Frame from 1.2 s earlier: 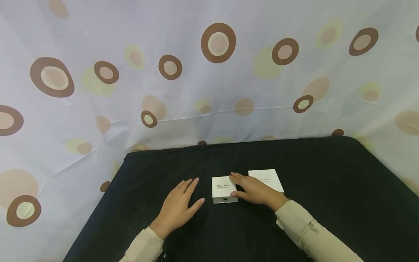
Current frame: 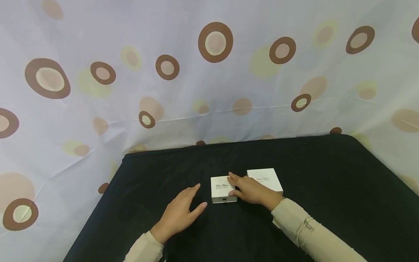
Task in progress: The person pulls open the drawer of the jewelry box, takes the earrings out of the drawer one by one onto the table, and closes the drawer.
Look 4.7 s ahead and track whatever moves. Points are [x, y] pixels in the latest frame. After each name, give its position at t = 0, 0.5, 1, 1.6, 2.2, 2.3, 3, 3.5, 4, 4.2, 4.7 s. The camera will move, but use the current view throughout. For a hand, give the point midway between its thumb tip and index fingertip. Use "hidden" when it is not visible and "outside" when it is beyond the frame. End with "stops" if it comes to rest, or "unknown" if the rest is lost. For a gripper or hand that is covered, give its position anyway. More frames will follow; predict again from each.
left hand: [208, 191] [213, 198] [217, 204] [223, 206] [227, 204] [228, 204] [230, 199] [231, 199] stops

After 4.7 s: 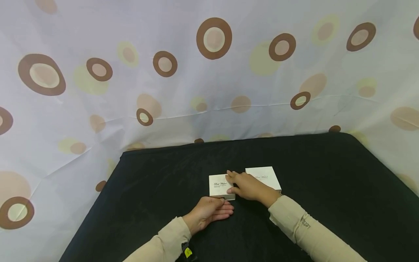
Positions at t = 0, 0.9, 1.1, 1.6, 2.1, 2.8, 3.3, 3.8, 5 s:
left hand: [232, 199] [233, 201] [233, 201] [233, 202] [233, 203] [233, 205] [233, 205] [233, 207] [233, 209]

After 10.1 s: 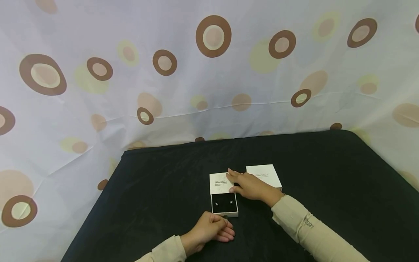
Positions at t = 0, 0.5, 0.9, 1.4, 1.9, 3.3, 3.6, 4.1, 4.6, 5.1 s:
left hand: [235, 222] [235, 221] [236, 222] [235, 226] [222, 210] [219, 204] stops

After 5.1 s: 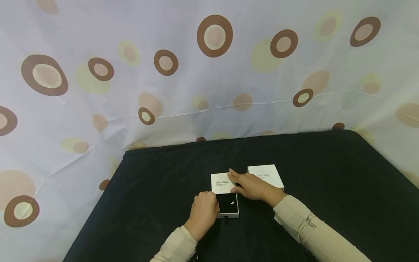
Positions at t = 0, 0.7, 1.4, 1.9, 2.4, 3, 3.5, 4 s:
small silver star earring: hidden [218, 204] [218, 202] [220, 199] [221, 196] [222, 191] [217, 183] hidden
left hand: [220, 203] [220, 204] [221, 202] [222, 200] [224, 196] [225, 191] [220, 182] unknown

